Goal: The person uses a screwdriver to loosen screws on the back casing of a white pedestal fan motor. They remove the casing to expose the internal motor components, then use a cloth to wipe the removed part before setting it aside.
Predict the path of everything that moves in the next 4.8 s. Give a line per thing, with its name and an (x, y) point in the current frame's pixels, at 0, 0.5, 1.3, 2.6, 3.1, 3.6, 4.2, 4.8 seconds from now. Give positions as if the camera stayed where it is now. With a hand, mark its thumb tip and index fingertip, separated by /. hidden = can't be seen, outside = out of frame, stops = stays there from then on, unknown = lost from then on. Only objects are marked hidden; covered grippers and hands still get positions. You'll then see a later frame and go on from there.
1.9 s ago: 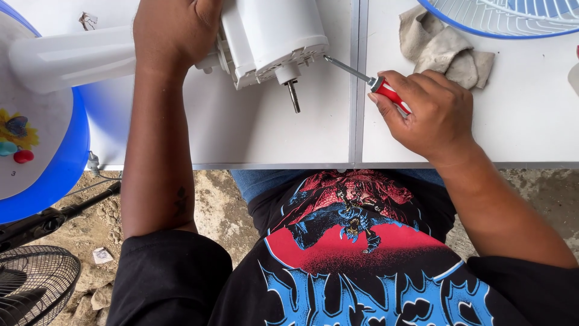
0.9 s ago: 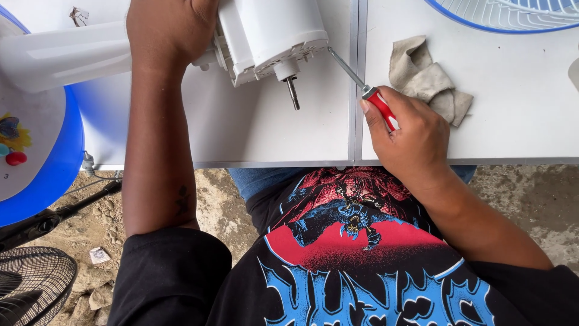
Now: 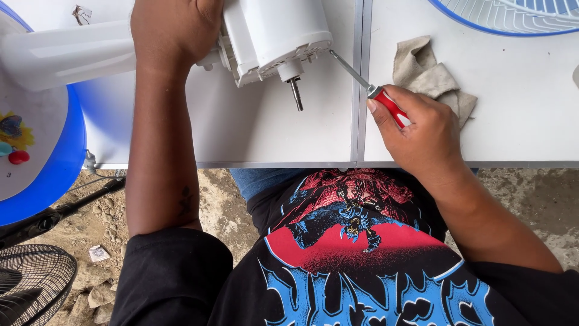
white and blue fan body: (98, 51) (99, 52) (94, 52) (91, 55) (92, 55) (104, 50) (98, 63) (107, 51)
red-handled screwdriver: (376, 94) (377, 92) (376, 91) (373, 94) (373, 95) (366, 111) (373, 117) (405, 124)
white slotted motor cover: (287, 62) (289, 63) (287, 63) (285, 66) (286, 65) (294, 84) (292, 88) (310, 68)
left hand: (230, 42)/(216, 61) outside/(211, 36) outside outside outside outside outside (201, 47)/(196, 29)
right hand: (374, 101)/(379, 90) (373, 101)/(384, 103) (371, 104)/(379, 102) (370, 105)/(373, 103) (371, 105)/(374, 104) (365, 128)/(373, 109) (370, 131)/(379, 113) (400, 125)/(413, 110)

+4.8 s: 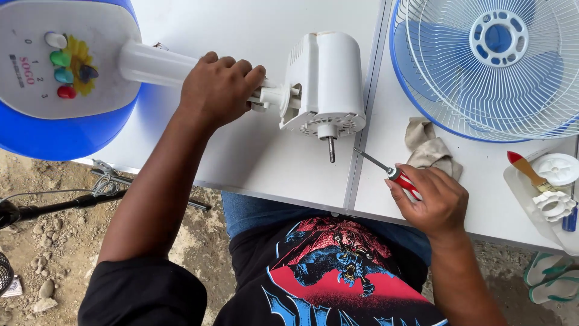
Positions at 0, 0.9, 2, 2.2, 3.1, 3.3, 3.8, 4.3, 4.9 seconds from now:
white and blue fan body: (179, 72) (165, 78) (161, 75) (164, 74) (174, 66) (174, 66) (174, 66) (174, 66) (184, 76)
red-handled screwdriver: (395, 174) (390, 175) (341, 152) (341, 152) (341, 152) (345, 148) (355, 156) (376, 155) (376, 155)
white slotted motor cover: (326, 123) (343, 67) (341, 48) (345, 38) (349, 21) (347, 24) (344, 22) (346, 22) (354, 30)
left hand: (249, 89)/(251, 76) (244, 108)/(239, 89) (246, 104)/(241, 87) (249, 101)/(244, 84) (298, 125)/(300, 106) (335, 152)/(339, 134) (348, 149)/(345, 146) (341, 141)/(354, 127) (333, 72)/(314, 46)
right hand: (390, 177)/(400, 167) (390, 189)/(398, 165) (311, 85)/(330, 67) (324, 72)/(339, 54) (335, 46)/(347, 32) (329, 48)/(343, 36) (326, 54)/(342, 36) (328, 52)/(345, 38) (348, 56)/(364, 46)

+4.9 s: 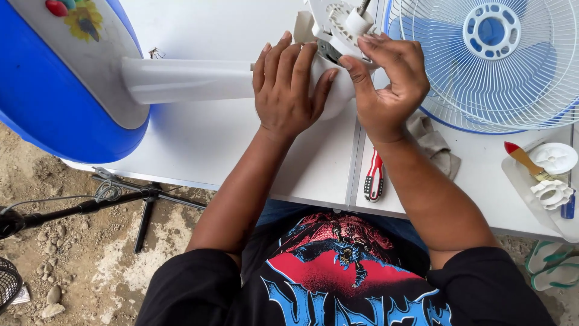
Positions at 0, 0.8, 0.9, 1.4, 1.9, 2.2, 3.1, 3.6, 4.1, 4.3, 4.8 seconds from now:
white and blue fan body: (185, 80) (182, 81) (182, 84) (177, 85) (176, 76) (173, 70) (180, 59) (183, 57) (183, 62) (185, 55) (179, 48)
white slotted motor cover: (351, 27) (347, 25) (343, 39) (344, 41) (346, 32) (341, 36) (355, 40) (356, 43) (357, 58) (360, 52) (353, 50)
left hand: (332, 69)/(313, 45) (330, 66)/(311, 40) (329, 74)/(311, 49) (320, 79)/(311, 54) (314, 74)/(309, 52) (307, 68)/(303, 44) (316, 74)/(311, 53) (323, 83)/(317, 59) (321, 91)/(315, 78) (320, 84)/(316, 69) (317, 84)/(311, 73)
right hand: (346, 53)/(362, 42) (345, 50)/(363, 29) (353, 71)/(393, 21) (337, 96)/outside (331, 71)/(340, 6) (320, 72)/(334, 16) (347, 86)/(358, 28) (369, 64)/(363, 15) (378, 22)/(361, 41) (378, 30)/(371, 37) (376, 68)/(374, 63)

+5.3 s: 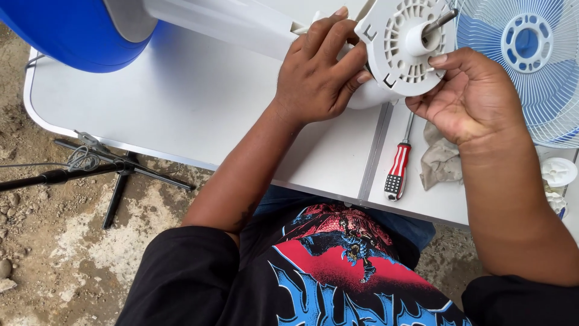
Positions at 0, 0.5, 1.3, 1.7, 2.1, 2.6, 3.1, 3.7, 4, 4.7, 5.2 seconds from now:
white and blue fan body: (213, 16) (231, 27) (218, 6) outside outside (193, 19) (205, 17) (195, 17) (201, 17) stops
white slotted motor cover: (413, 43) (437, 37) (508, 126) (469, 192) (453, 183) (448, 182) (446, 170) (430, 168) (435, 170) (335, 152) (324, 152)
left hand: (367, 73)/(357, 55) (373, 70)/(363, 50) (362, 79)/(360, 51) (365, 70)/(350, 24) (326, 87)/(311, 22) (280, 67)/(294, 42) (291, 31)/(307, 21) (274, 31)/(292, 21) (274, 54)/(301, 29) (321, 137)/(333, 125) (309, 133)/(314, 116)
right hand: (435, 66)/(430, 45) (464, 54)/(460, 18) (555, 157)/(571, 104) (495, 216)/(498, 212) (478, 200)/(481, 198) (465, 204)/(474, 203) (461, 195)/(470, 193) (443, 194)/(452, 194) (451, 196)/(462, 195) (393, 192)/(400, 178) (448, 176)/(457, 161)

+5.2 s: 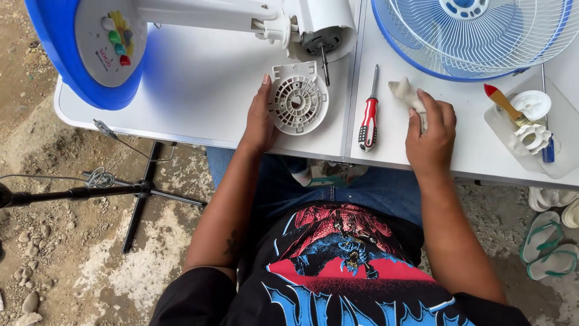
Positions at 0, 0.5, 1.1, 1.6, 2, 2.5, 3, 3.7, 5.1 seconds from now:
beige cloth: (410, 101) (436, 127) (420, 134) (393, 87) (367, 38) (376, 32) (363, 46) (358, 42) (341, 80)
white slotted motor cover: (297, 101) (297, 105) (299, 104) (295, 103) (341, 45) (360, 63) (354, 44) (357, 44) (341, 39)
left hand: (274, 71)/(287, 77) (278, 77)/(303, 83) (276, 81)/(303, 94) (270, 83)/(297, 95) (315, 12)/(347, 39) (343, 32)/(374, 40) (330, 28)/(360, 24) (337, 34)/(365, 25) (303, 16)/(332, 22)
right hand: (417, 112)/(420, 95) (438, 121)/(444, 121) (427, 138)/(423, 120) unknown

